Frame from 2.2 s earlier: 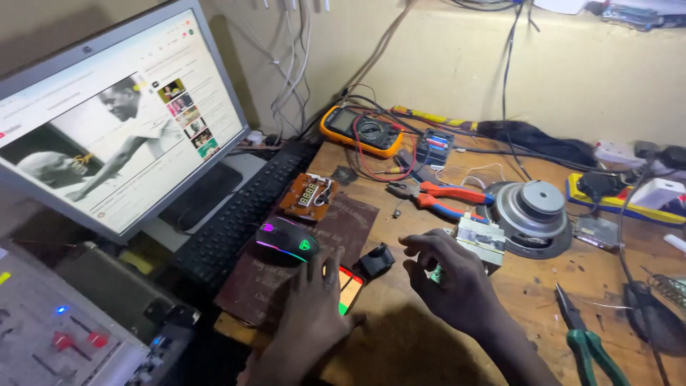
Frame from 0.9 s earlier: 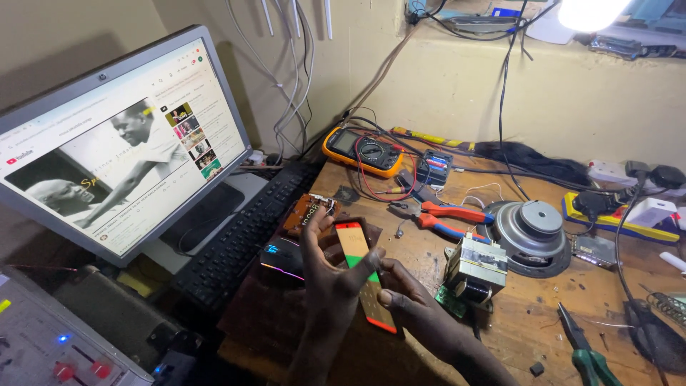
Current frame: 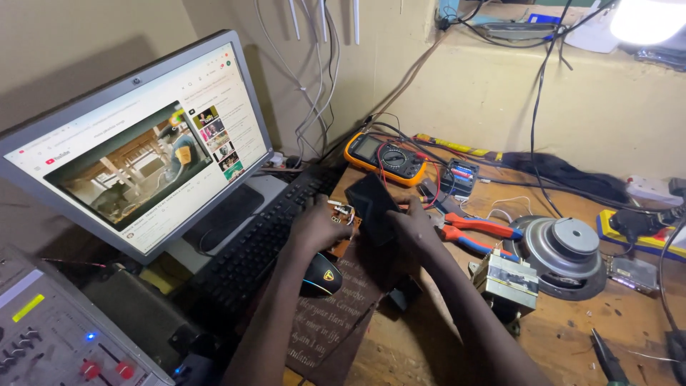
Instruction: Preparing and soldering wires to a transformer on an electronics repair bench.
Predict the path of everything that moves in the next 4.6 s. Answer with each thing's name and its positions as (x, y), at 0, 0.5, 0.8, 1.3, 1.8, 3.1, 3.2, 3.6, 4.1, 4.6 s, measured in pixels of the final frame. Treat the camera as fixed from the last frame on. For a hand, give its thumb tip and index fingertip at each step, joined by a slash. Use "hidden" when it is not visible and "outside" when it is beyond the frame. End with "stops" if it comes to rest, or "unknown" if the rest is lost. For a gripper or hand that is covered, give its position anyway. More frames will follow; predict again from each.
black smartphone: (374, 208) (367, 192) (363, 193) (372, 199) (378, 204) stops
green-handled needle-nose pliers: (610, 362) (610, 362) (610, 362) (610, 362) (610, 362) (621, 380) (619, 380) (603, 295) (537, 261) (526, 262)
black cable: hidden hidden hidden hidden (372, 344) (468, 379) (467, 379) (456, 373) (434, 355) (436, 351)
left hand: (363, 230)/(324, 202) (353, 241)/(330, 207) (359, 226)/(336, 202) (363, 231)/(346, 208) (440, 244)/(424, 225) (481, 226)/(489, 216) (487, 233)/(492, 229) (507, 240)/(515, 233) (482, 224)/(485, 213) (489, 224)/(490, 215)
right hand: (381, 214)/(389, 204) (387, 206)/(385, 186) (370, 217)/(381, 188) (383, 235)/(394, 203) (442, 307)/(434, 287) outside/(625, 376) outside/(626, 374) (609, 277)/(573, 264) (519, 283)/(516, 261) (522, 293)/(514, 259)

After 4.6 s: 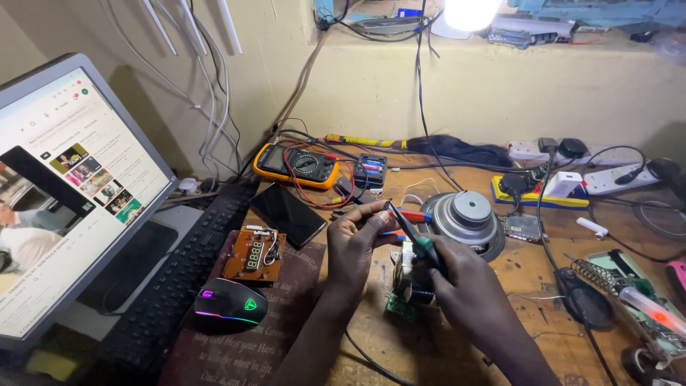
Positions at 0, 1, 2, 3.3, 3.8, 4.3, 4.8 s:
green-handled needle-nose pliers: (422, 244) (421, 243) (437, 263) (431, 266) (425, 265) (430, 267) (480, 229)
black cable: (361, 353) (357, 332) (364, 318) (383, 350) (389, 349) (386, 344) (397, 341)
left hand: (388, 214)/(389, 205) (387, 219)/(391, 205) (389, 214)/(397, 216) (398, 214)/(409, 204) (398, 217)/(407, 204) (397, 213)/(392, 241) (403, 218)/(421, 216)
right hand: (430, 272)/(419, 242) (425, 276)/(421, 235) (441, 282)/(431, 276) (427, 284)/(413, 266) (418, 291)/(419, 252) (421, 282)/(416, 281) (475, 247)/(453, 226)

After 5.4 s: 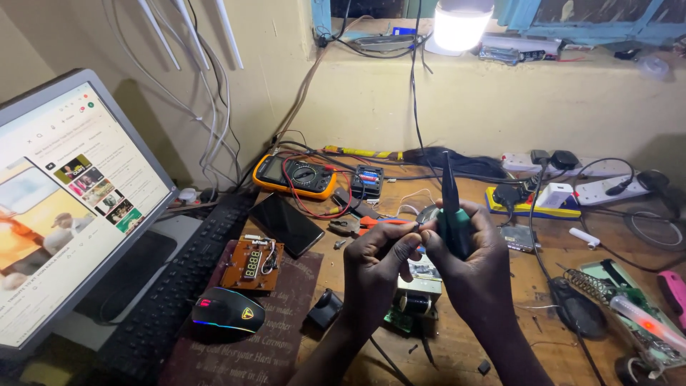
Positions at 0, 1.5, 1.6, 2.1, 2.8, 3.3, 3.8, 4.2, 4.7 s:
green-handled needle-nose pliers: (453, 218) (455, 222) (462, 218) (432, 238) (414, 231) (418, 235) (444, 225) (468, 224) (464, 226)
black cable: (384, 354) (358, 360) (358, 359) (366, 327) (355, 341) (359, 336) (374, 328) (375, 337) (378, 335)
left hand: (415, 238)/(420, 231) (429, 254)/(435, 267) (421, 242)/(429, 258) (391, 219)/(398, 221) (402, 226)/(406, 236) (404, 231)/(410, 242) (412, 235)/(418, 235) (426, 245)/(422, 249) (424, 246)/(430, 258)
right hand: (423, 233)/(437, 207) (435, 245)/(435, 212) (438, 239)/(443, 212) (427, 257)/(424, 228) (409, 262)/(408, 209) (411, 254)/(407, 225) (423, 236)/(422, 222) (434, 238)/(443, 217) (437, 246)/(441, 219)

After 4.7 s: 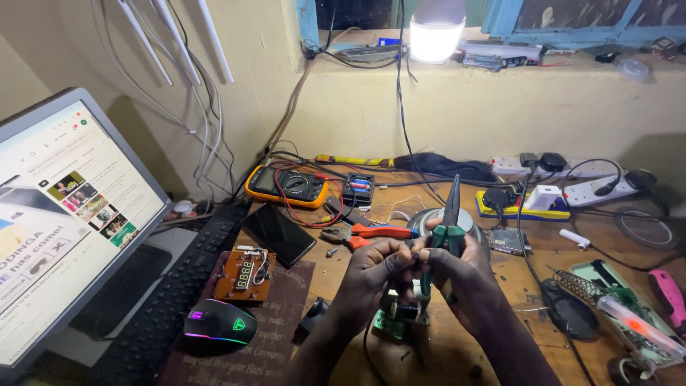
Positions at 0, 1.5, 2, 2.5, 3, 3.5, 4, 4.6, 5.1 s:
green-handled needle-nose pliers: (448, 232) (467, 232) (459, 238) (452, 248) (459, 236) (423, 256) (420, 258) stops
black cable: (366, 343) (380, 348) (375, 345) (378, 343) (415, 284) (403, 276) stops
left hand: (409, 253)/(416, 264) (423, 252)/(422, 246) (421, 254)/(412, 253) (413, 248)/(411, 258) (415, 252)/(401, 266) (388, 225)/(379, 248) (387, 224)/(380, 246) (386, 229)/(380, 249) (383, 230)/(382, 250)
right hand: (422, 252)/(426, 226) (436, 244)/(444, 223) (430, 248)/(439, 233) (430, 250)/(435, 237) (426, 245)/(437, 232) (413, 272)/(414, 241) (426, 280)/(404, 240) (415, 274)/(404, 242) (420, 281)/(402, 267)

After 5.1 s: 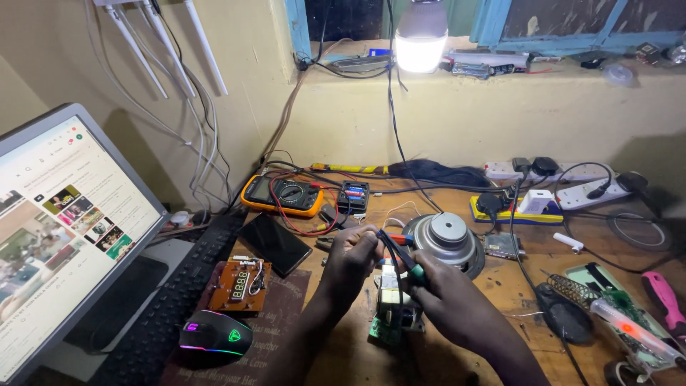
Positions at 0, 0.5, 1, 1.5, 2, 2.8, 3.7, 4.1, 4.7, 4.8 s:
green-handled needle-nose pliers: (414, 269) (414, 270) (414, 270) (408, 276) (389, 276) (454, 247) (435, 254) stops
orange and blue combination pliers: (329, 244) (329, 244) (329, 244) (329, 244) (329, 244) (375, 247) (352, 200) (360, 197) (347, 201) (347, 201)
black cable: (400, 286) (395, 286) (395, 287) (387, 296) (375, 338) (418, 294) (404, 296) stops
left hand: (375, 238)/(375, 258) (379, 240)/(367, 259) (379, 246)/(364, 261) (376, 244)/(369, 263) (362, 245)/(354, 262) (376, 265)/(385, 232) (335, 206)/(333, 186) (334, 217)/(330, 204) (315, 219)/(310, 203) (313, 219)/(306, 201)
right hand: (413, 288)/(395, 275) (408, 288)/(400, 269) (415, 291)/(406, 275) (394, 284)/(395, 287) (368, 282)/(372, 288) (434, 247)/(432, 253) (414, 259)/(416, 264) stops

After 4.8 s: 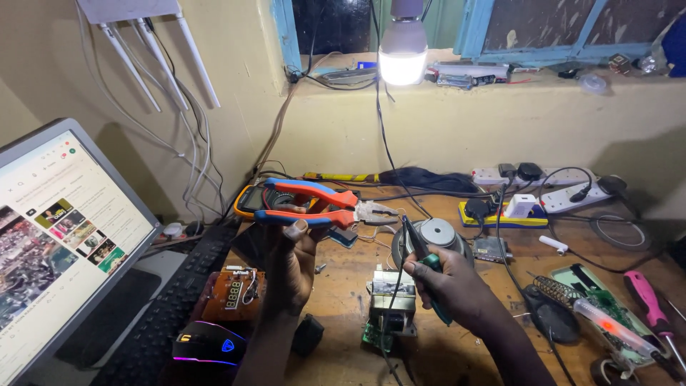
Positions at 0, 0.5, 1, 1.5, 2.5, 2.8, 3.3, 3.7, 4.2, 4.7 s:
green-handled needle-nose pliers: (427, 259) (423, 263) (420, 266) (423, 264) (417, 294) (427, 290) (394, 247) (390, 241) (380, 254) (424, 327)
orange and blue combination pliers: (334, 208) (337, 210) (340, 217) (342, 215) (299, 197) (277, 186) (300, 193) (300, 195) (293, 194) (283, 198)
black cable: (393, 297) (392, 298) (391, 298) (391, 297) (365, 278) (349, 279) (347, 279) (341, 280) (312, 255) (337, 288)
left hand: (303, 226)/(296, 209) (305, 222)/(293, 205) (304, 211)/(307, 175) (305, 203)/(309, 182) (261, 169)/(268, 179) (225, 154)/(236, 164) (244, 158)/(259, 168) (248, 155)/(261, 161) (246, 162)/(257, 172) (240, 178)/(250, 184)
right hand: (406, 265)/(407, 267) (402, 266)/(404, 274) (400, 271)/(403, 276) (401, 268)/(403, 274) (392, 296)/(395, 300) (404, 292)/(405, 299) (375, 252)/(375, 241) (379, 252)/(384, 248) (358, 261)/(363, 264) (404, 336)/(407, 335)

